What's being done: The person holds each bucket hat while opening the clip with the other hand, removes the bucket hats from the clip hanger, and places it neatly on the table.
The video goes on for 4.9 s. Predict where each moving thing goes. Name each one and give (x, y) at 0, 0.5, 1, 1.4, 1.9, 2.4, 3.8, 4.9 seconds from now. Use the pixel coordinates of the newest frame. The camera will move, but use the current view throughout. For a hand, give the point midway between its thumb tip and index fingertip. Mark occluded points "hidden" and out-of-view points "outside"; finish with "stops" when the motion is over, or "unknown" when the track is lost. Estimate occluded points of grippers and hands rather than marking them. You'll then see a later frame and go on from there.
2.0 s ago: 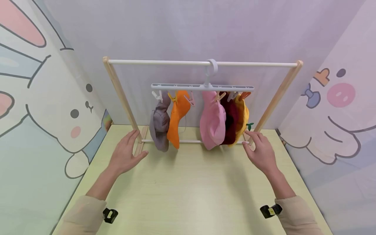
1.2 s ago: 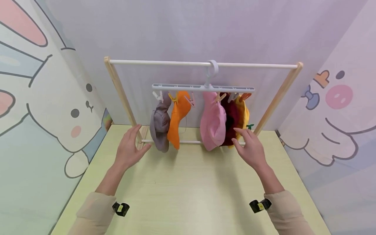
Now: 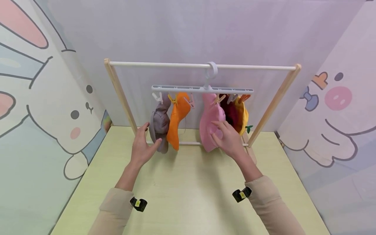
gray bucket hat: (160, 125) (160, 125) (160, 126) (161, 127) (163, 129) (163, 132) (169, 146) (171, 150)
left hand: (153, 132) (154, 130) (155, 128) (155, 130) (158, 135) (159, 140) (166, 154) (171, 158)
right hand: (212, 129) (205, 128) (197, 125) (194, 125) (187, 123) (181, 122) (168, 117) (165, 118)

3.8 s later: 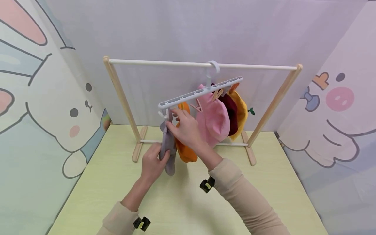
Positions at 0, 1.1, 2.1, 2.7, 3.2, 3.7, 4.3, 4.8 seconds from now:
gray bucket hat: (169, 145) (171, 150) (168, 148) (168, 148) (168, 160) (161, 160) (150, 162) (139, 163)
left hand: (166, 153) (170, 158) (168, 158) (168, 158) (164, 160) (156, 162) (145, 162) (133, 162)

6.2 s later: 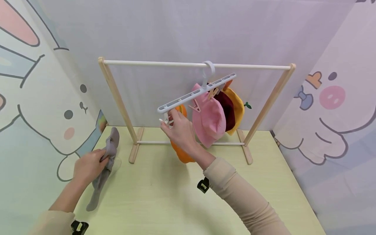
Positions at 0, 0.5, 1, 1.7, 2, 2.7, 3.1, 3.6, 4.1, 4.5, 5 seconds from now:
gray bucket hat: (107, 168) (102, 168) (103, 167) (108, 161) (109, 159) (99, 160) (93, 166) (91, 171) (91, 173) stops
left hand: (101, 162) (98, 161) (100, 161) (102, 164) (103, 167) (104, 171) (106, 174) (111, 179) stops

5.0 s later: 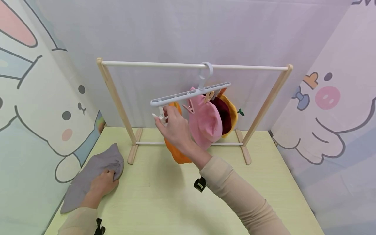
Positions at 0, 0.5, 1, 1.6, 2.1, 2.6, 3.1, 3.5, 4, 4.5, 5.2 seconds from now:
left hand: (112, 179) (112, 180) (111, 178) (113, 176) (120, 170) (129, 165) (140, 162) (149, 158) (158, 154) (167, 148) (177, 141)
right hand: (158, 115) (157, 113) (156, 112) (158, 111) (161, 112) (166, 113) (173, 113) (175, 112) (178, 109) (179, 109) (182, 106)

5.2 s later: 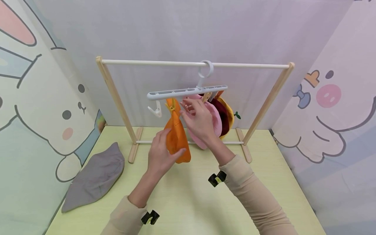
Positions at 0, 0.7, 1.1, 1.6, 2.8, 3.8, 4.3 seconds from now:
orange bucket hat: (176, 133) (177, 132) (176, 132) (175, 134) (177, 139) (177, 141) (178, 143)
left hand: (177, 140) (180, 140) (178, 144) (174, 147) (175, 152) (174, 149) (173, 147)
right hand: (182, 105) (182, 105) (181, 104) (177, 106) (173, 107) (175, 107) (176, 107)

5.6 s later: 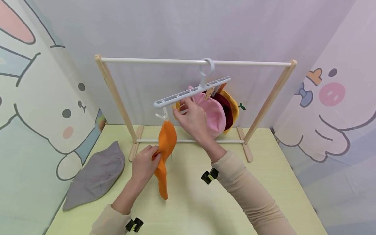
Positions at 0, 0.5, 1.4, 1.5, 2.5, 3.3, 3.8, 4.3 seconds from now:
orange bucket hat: (164, 157) (156, 161) (143, 163) (141, 163) (133, 170) (141, 175) (138, 170) (138, 171)
left hand: (158, 156) (151, 158) (138, 159) (136, 158) (129, 161) (140, 170) (145, 173) (150, 175)

